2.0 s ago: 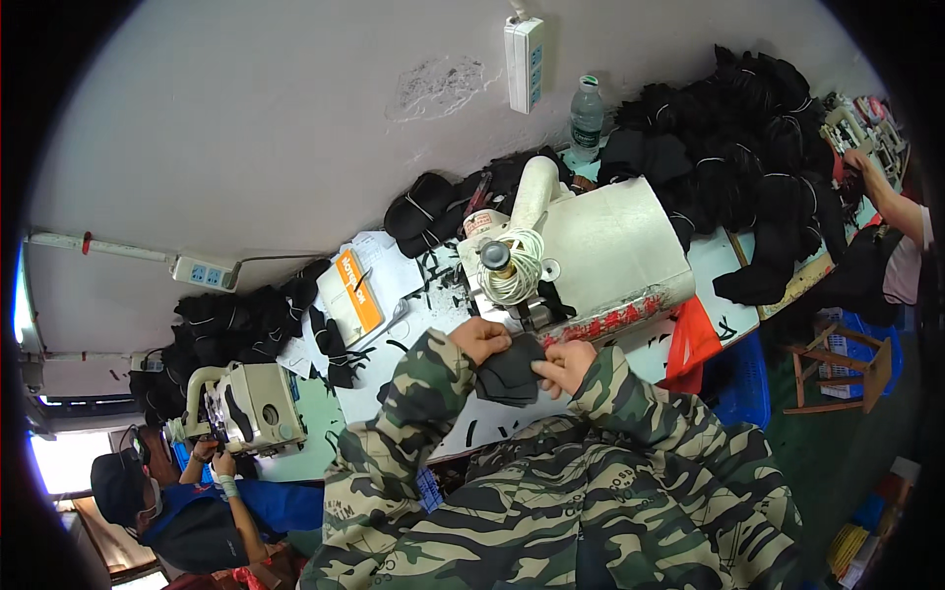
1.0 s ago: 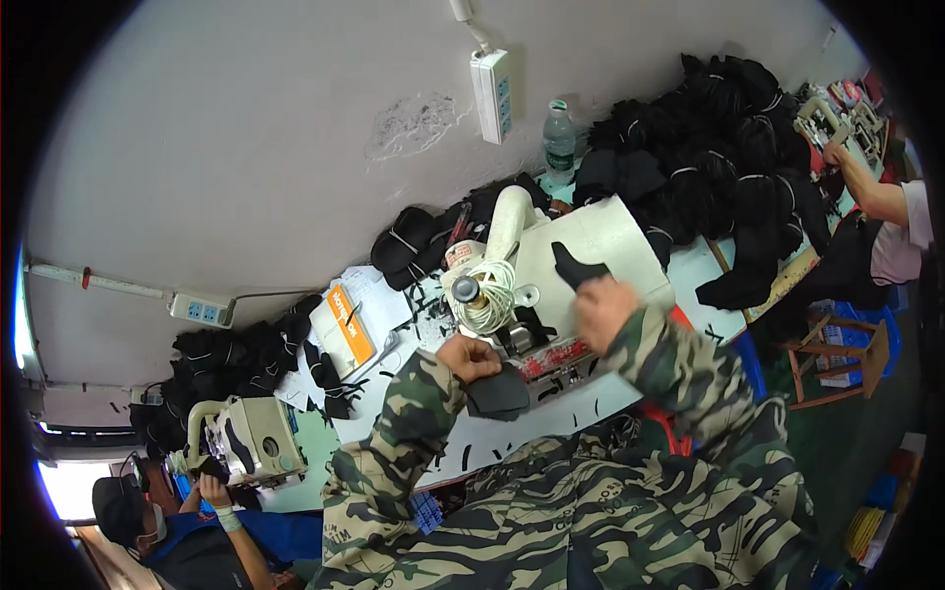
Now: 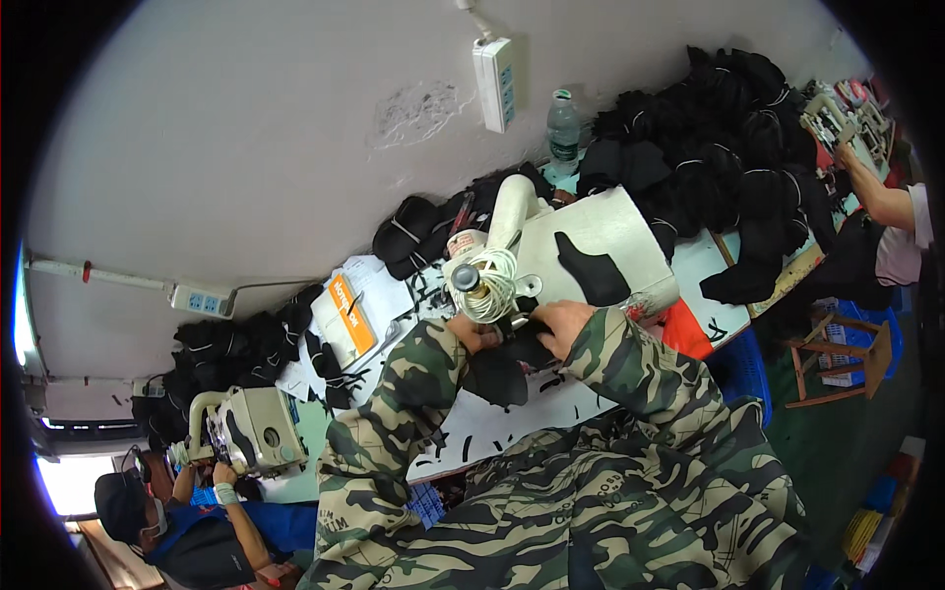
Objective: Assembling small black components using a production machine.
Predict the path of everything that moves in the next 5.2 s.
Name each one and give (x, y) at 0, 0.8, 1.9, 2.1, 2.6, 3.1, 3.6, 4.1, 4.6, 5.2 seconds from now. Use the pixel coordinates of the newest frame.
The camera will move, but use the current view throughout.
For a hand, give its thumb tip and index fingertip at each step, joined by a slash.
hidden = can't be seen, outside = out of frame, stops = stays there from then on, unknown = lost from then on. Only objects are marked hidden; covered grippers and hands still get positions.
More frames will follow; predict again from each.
black fabric piece: (529, 345) (599, 266) (599, 266) (599, 266) (599, 266) (599, 266) hidden hidden hidden hidden
black fabric piece: (496, 378) (493, 365) (608, 266) (608, 266) (608, 266) (608, 266) hidden hidden hidden hidden
black fabric piece: hidden (482, 392) (518, 381) (508, 372) (501, 360) (546, 307) (618, 221) (624, 228) stops
stack of black fabric pieces: hidden hidden hidden hidden hidden hidden (415, 413) (464, 414) (499, 399) (541, 438)
left hand: (501, 336)/(507, 310) (482, 346)/(483, 346) (512, 364)/(510, 367) (499, 352)/(499, 351) (489, 342)/(488, 341) (472, 333)/(473, 342) (406, 408)/(387, 408) (461, 419)/(453, 394) (486, 395)/(466, 365) (525, 439)/(523, 430)
right hand: (545, 332)/(541, 315) (538, 356)/(542, 348) (534, 361)/(536, 354) (534, 365)/(536, 358) (545, 341)/(545, 325) (584, 312)/(582, 292) (633, 267)/(625, 254) (495, 420)/(497, 384) (502, 415)/(495, 392) (524, 322)/(525, 302)

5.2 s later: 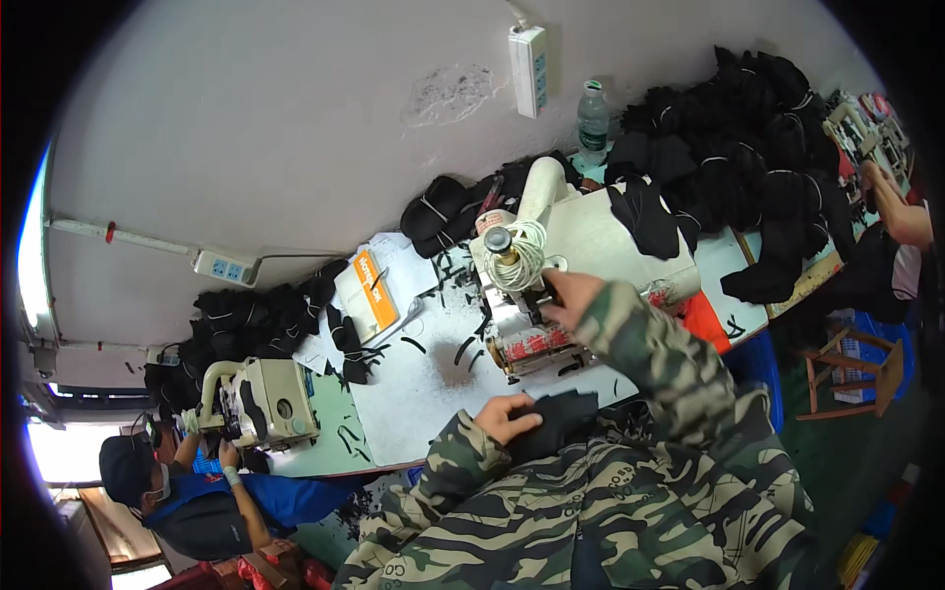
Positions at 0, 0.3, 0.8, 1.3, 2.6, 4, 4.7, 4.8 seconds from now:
stack of black fabric pieces: (554, 420) (532, 413) (556, 414) (548, 379) (505, 359) (500, 344) (525, 370) (524, 372)
left hand: (538, 420)/(537, 412) (521, 417)/(522, 412) (552, 437)/(541, 411) (541, 375)/(541, 362) (507, 343)/(513, 341) (514, 327)/(519, 320) (530, 348)/(531, 348) (532, 349)/(533, 349)
right hand: (544, 303)/(546, 285) (583, 374)/(577, 364) (553, 420)/(550, 387) (554, 369)/(554, 359) (604, 259)/(589, 249) (595, 276)/(584, 264) (544, 349)/(547, 349) (545, 359)/(546, 358)

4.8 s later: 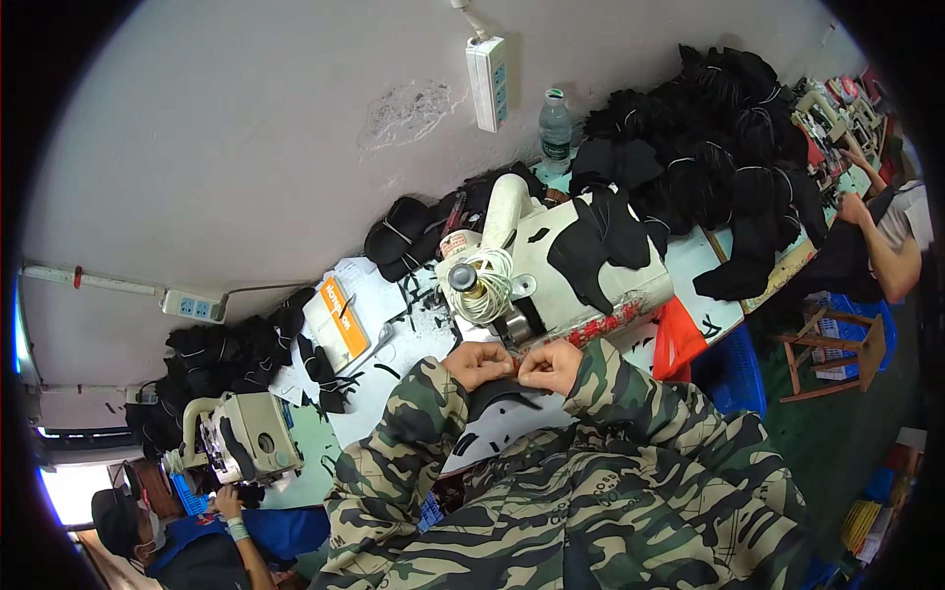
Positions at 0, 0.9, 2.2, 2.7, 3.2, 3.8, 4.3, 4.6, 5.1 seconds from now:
stack of black fabric pieces: (502, 394) (490, 376) (499, 391) (497, 360) (570, 244) (579, 294) (533, 369) (514, 380) (527, 372)
left hand: (508, 370)/(509, 369) (492, 351)/(493, 360) (505, 373)/(504, 373) (489, 344)/(490, 345) (489, 349)/(488, 356) (560, 295)/(532, 247) (511, 350)/(509, 343) (480, 353)/(477, 354) (500, 364)/(502, 365)
right hand: (522, 380)/(523, 378) (519, 351)/(528, 342) (522, 363)/(520, 356) (526, 346)/(534, 329) (570, 286)/(567, 276) (601, 297)/(601, 279) (557, 377)/(547, 373) (530, 379)/(524, 379) (542, 381)/(535, 376)

